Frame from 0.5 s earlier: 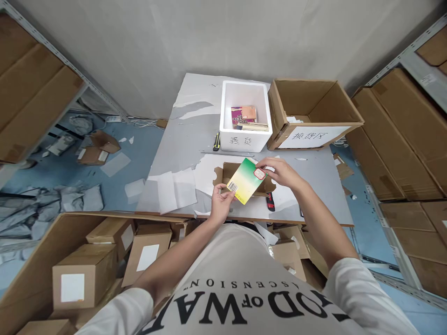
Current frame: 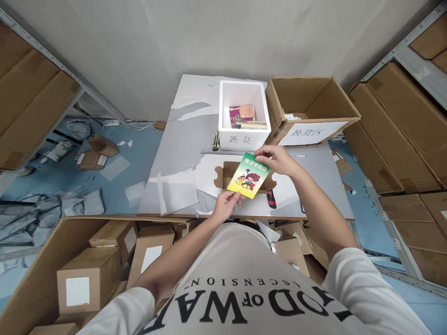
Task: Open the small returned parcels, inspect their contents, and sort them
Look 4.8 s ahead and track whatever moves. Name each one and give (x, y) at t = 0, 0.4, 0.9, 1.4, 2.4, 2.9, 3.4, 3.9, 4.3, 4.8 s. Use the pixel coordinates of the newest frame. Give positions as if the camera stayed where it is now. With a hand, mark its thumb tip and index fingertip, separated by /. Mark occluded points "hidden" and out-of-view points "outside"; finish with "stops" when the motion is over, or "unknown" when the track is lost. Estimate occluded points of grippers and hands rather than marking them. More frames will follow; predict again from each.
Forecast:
green and yellow book: (249, 176) (250, 180) (249, 180) (250, 176) (248, 177) (247, 171) (245, 167) (256, 175) (248, 172) (249, 163)
left hand: (241, 193)/(243, 197) (244, 198)/(246, 206) (239, 194)/(235, 186) (238, 192)/(234, 187) (237, 188)/(231, 189) (236, 187)/(231, 182) (241, 186)/(241, 191) (242, 188)/(242, 186) (237, 185)/(237, 184) (238, 176)/(239, 175)
right hand: (255, 159)/(254, 159) (253, 161)/(255, 162) (261, 164)/(257, 168) (263, 164)/(259, 163) (260, 160)/(255, 160) (263, 157)/(258, 156) (251, 145)/(249, 148) (244, 152)/(244, 156) (260, 154)/(258, 155) (257, 141)/(258, 142)

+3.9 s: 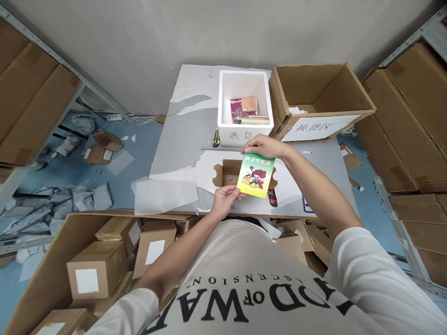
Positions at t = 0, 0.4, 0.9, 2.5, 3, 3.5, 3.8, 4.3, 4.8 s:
green and yellow book: (256, 174) (248, 171) (249, 162) (246, 113) stops
left hand: (239, 190)/(240, 187) (235, 187)/(235, 184) (236, 177)/(237, 175) unknown
right hand: (242, 152)/(242, 156) (259, 154)/(258, 155) (257, 139)/(258, 140) (265, 197)/(263, 194) (259, 195)/(259, 187) (257, 199)/(260, 186) (256, 203)/(257, 191) (255, 200)/(258, 193) (265, 186)/(266, 180)

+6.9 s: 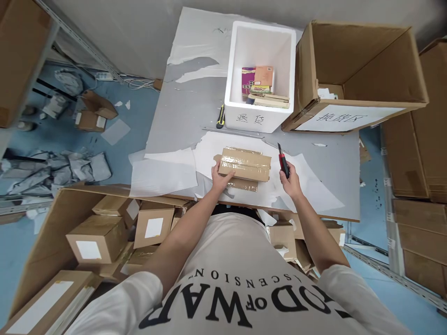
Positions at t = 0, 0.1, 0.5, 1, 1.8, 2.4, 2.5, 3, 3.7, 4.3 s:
red and black utility knife: hidden (274, 160) (241, 162) (243, 163) (293, 179) (278, 171) (274, 171) (272, 172) (274, 175) (274, 175)
white foam wrapping sheet: (163, 174) (163, 174) (163, 174) (163, 174) (163, 174) (163, 174) (163, 174) (163, 174) (172, 172) (177, 174)
left hand: (234, 172)/(220, 161) (234, 172)/(221, 161) (234, 172)/(221, 161) (234, 172)/(221, 162) (235, 172)/(222, 163) (233, 175)/(222, 164) (231, 174)/(220, 164) (229, 173)/(218, 163) (194, 167)/(191, 167) (204, 169)/(199, 170)

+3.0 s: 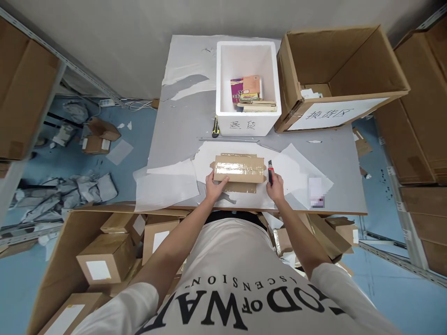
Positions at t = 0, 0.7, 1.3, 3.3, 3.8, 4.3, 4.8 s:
small cardboard box with open flaps: (239, 171) (238, 171) (238, 171) (337, 244) (352, 293) (354, 258) hidden
white foam wrapping sheet: (167, 186) (173, 183) (178, 185) (293, 213) (339, 247) (331, 238) hidden
white foam wrapping sheet: (304, 175) (304, 175) (302, 174) (337, 291) hidden hidden hidden
left hand: (227, 178)/(216, 170) (193, 176)/(191, 177) (203, 178)/(199, 179) (296, 225)/(301, 206) (351, 262)/(340, 256) (337, 242)/(328, 226) (228, 198)/(227, 175)
right hand: (268, 184)/(270, 169) (253, 188)/(262, 170) (288, 189)/(287, 186) (376, 305)/(352, 263) unknown

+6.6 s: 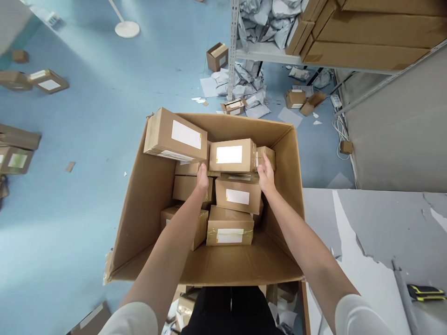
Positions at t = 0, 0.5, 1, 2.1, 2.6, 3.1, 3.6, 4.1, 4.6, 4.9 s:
sealed cardboard parcel with white label: (233, 155) (233, 157) (253, 186) outside outside outside outside outside outside outside
right hand: (259, 166)/(263, 152) (250, 158)/(253, 147) (292, 199)/(276, 181) unknown

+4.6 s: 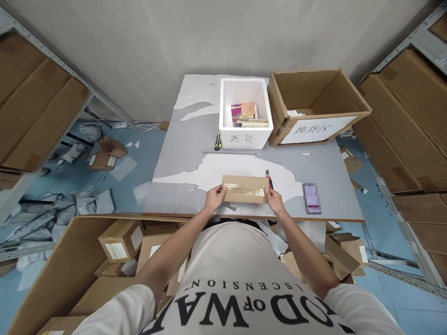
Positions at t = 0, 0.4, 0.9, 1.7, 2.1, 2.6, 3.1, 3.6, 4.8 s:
left hand: (227, 188)/(226, 187) (228, 187)/(227, 187) (223, 185)/(225, 187) (225, 198)/(225, 190) (227, 190)/(226, 185) (230, 188)/(227, 184) (220, 194)/(222, 188) (225, 198)/(226, 193) (219, 183)/(223, 186)
right hand: (265, 189)/(261, 190) (262, 187)/(260, 188) (269, 188)/(261, 186) (261, 201)/(259, 197) (263, 188)/(261, 192) (261, 185)/(259, 191) (266, 200)/(266, 191) (262, 201)/(260, 195) (268, 185)/(263, 186)

